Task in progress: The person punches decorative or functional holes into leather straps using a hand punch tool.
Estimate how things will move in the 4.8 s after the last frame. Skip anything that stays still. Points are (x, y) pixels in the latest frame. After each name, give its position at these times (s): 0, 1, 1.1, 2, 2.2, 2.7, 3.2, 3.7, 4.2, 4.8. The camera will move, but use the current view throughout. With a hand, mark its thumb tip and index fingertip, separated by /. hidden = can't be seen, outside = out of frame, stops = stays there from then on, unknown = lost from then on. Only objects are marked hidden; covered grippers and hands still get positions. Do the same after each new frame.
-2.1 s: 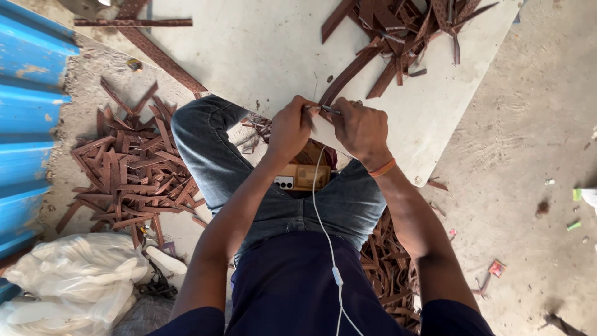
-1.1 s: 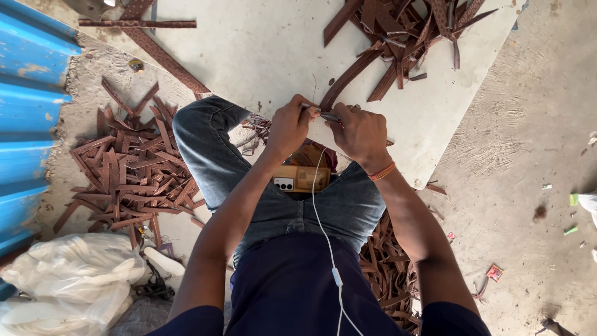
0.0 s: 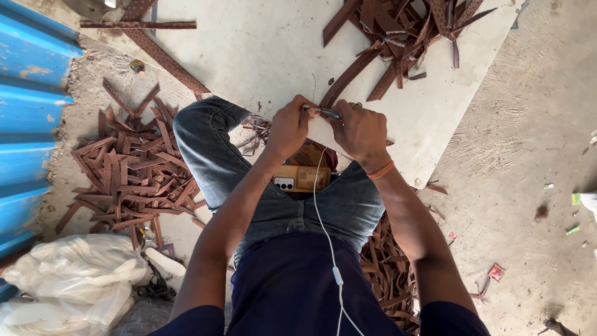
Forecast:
small red-handled metal snips: (330, 114) (328, 115) (328, 116) (336, 128) (329, 122) (323, 118) (321, 116) (320, 120) (322, 121) (334, 143)
V-shaped brown leather strap: (327, 102) (326, 104) (326, 102) (319, 109) (317, 107) (319, 107) (318, 105) (316, 109) (317, 110) (247, 124)
thin brown leather strip: (301, 114) (296, 110) (295, 108) (294, 122) (293, 123) (296, 128) (294, 128) (291, 125) (289, 123) (205, 139)
left hand: (311, 108)/(310, 109) (307, 107)/(307, 108) (306, 106)/(306, 107) (302, 116)/(302, 111) (304, 119)/(303, 111) (303, 119)/(299, 112) (302, 120)/(298, 115) (300, 117)/(297, 111) (297, 117)/(296, 110) (226, 135)/(228, 130)
right hand: (327, 117)/(338, 115) (325, 120)/(338, 119) (327, 119)/(339, 119) (327, 129)/(338, 106) (326, 125)/(330, 108) (322, 120)/(323, 114) (320, 119)/(327, 117) (320, 122)/(324, 119) (321, 125)/(324, 120) (329, 144)/(331, 137)

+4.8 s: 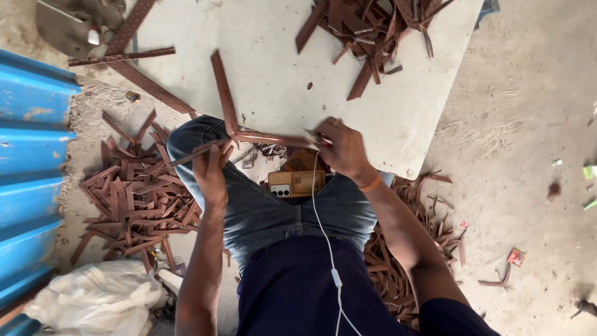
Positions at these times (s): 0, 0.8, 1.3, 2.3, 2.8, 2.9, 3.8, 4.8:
small red-handled metal snips: (320, 140) (326, 135) (320, 125) (371, 118) (360, 140) (356, 145) (335, 141) (336, 139)
V-shaped brown leather strap: (235, 133) (298, 130) (109, 187) hidden hidden hidden hidden hidden
V-shaped brown leather strap: hidden hidden hidden (328, 93) (342, 135) (338, 136) (309, 109) (306, 112)
thin brown leather strip: hidden hidden hidden hidden (341, 106) (351, 113) (331, 108) (328, 109)
left hand: (217, 146)/(219, 141) (207, 153)/(208, 148) (282, 172)/(281, 168) (283, 88)/(286, 82) (311, 147)/(310, 142) (325, 141)/(318, 122) (305, 119)/(314, 106) (302, 121)/(309, 106)
right hand: (315, 141)/(316, 135) (315, 141)/(317, 139) (307, 134)/(291, 118) (363, 110)/(354, 112) (340, 136)/(334, 133) (339, 140)/(328, 141) (334, 140)/(330, 125) (332, 138)/(333, 126)

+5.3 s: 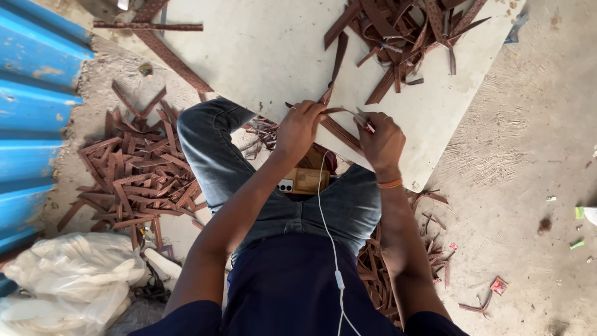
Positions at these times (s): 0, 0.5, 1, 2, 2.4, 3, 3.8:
small red-handled metal snips: (366, 123) (355, 134) (346, 125) (340, 122) stops
thin brown leather strip: (334, 110) hidden hidden hidden hidden hidden (309, 125)
right hand: (360, 119)/(364, 113) (336, 129)/(336, 123) (343, 125)/(348, 118) (343, 124)/(346, 117) (337, 123)/(341, 116) (342, 126)/(348, 121) (338, 125)/(348, 125)

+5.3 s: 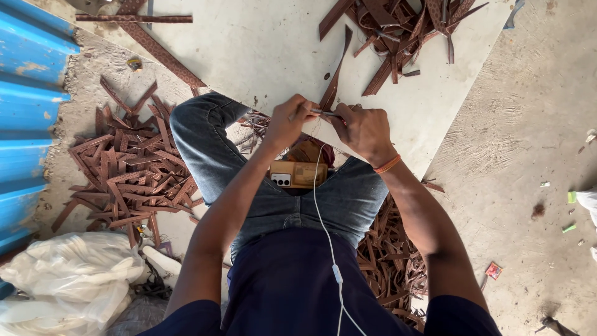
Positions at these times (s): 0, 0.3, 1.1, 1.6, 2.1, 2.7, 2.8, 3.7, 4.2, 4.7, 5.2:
small red-handled metal snips: (331, 114) (335, 117) (343, 114) (352, 125) (342, 127) (384, 133) (388, 131) (428, 140) (364, 113) (356, 126) (336, 121)
V-shaped brown leather strap: (326, 105) (322, 106) (327, 107) (333, 110) (157, 169) hidden hidden hidden hidden hidden hidden
V-shaped brown leather strap: hidden hidden hidden hidden hidden outside outside (321, 110) stops
thin brown leather strip: (296, 112) (299, 117) (295, 119) (251, 147) hidden hidden hidden hidden hidden hidden hidden
thin brown leather strip: hidden hidden hidden hidden hidden outside outside (350, 106) (336, 107) (325, 111) (315, 115)
left hand: (309, 106)/(313, 107) (308, 110)/(310, 108) (303, 110)/(304, 114) (265, 141)/(272, 142) (301, 165)/(289, 168) outside outside (317, 118)/(321, 107) (323, 119)/(319, 109) (317, 112)/(318, 110) (321, 111)/(321, 111)
right hand: (330, 118)/(342, 120) (329, 119)/(341, 119) (333, 114)/(345, 119) (338, 126)/(350, 118) (324, 131)/(324, 114) (378, 122)/(375, 124) (381, 118)/(378, 122) (417, 125)/(410, 125) (355, 112)/(359, 100) (341, 124)/(348, 113) (336, 125)/(340, 114)

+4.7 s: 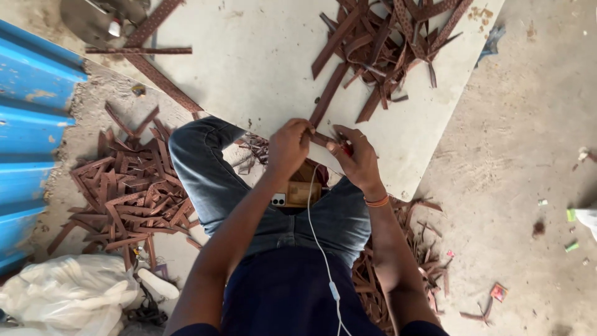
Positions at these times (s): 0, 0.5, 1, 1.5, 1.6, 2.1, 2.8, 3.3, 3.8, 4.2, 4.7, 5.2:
small red-handled metal snips: (345, 144) (326, 139) (324, 139) (329, 138) stops
thin brown leather strip: (317, 129) (307, 133) (308, 133) (308, 132) (309, 132) (312, 152) (307, 144) (307, 142) (307, 140) (301, 141) stops
left hand: (308, 131)/(310, 129) (312, 129)/(312, 130) (311, 139)/(312, 132) (311, 129)/(313, 129) (312, 129)/(313, 129) (314, 143)/(315, 136) (311, 134)/(311, 132) (311, 133)/(310, 131) (308, 132)/(308, 131) stops

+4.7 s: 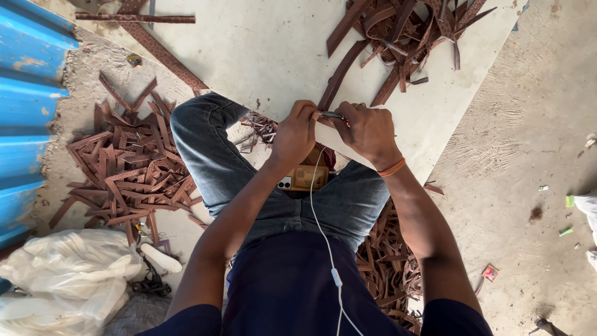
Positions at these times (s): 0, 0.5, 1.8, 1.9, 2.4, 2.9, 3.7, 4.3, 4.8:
small red-handled metal snips: (336, 116) (338, 117) (337, 121) (337, 121) (337, 118) (331, 116) (331, 119) (325, 116) (347, 134)
thin brown leather strip: (311, 122) (306, 122) (305, 118) (298, 108) (296, 104) (293, 109) (291, 110) (292, 109) (208, 139)
left hand: (315, 114)/(314, 113) (311, 114)/(312, 113) (309, 111)/(308, 110) (307, 112)/(305, 111) (306, 112)/(304, 110) (305, 112)/(304, 114) (298, 112)/(301, 111) (298, 111)/(301, 110) (219, 137)/(226, 132)
right hand: (332, 118)/(344, 118) (332, 119)/(344, 117) (330, 123)/(341, 119) (329, 124)/(344, 121) (330, 118)/(343, 119) (326, 117)/(338, 121) (324, 119)/(338, 119) (323, 120)/(336, 120) (333, 131)/(346, 124)

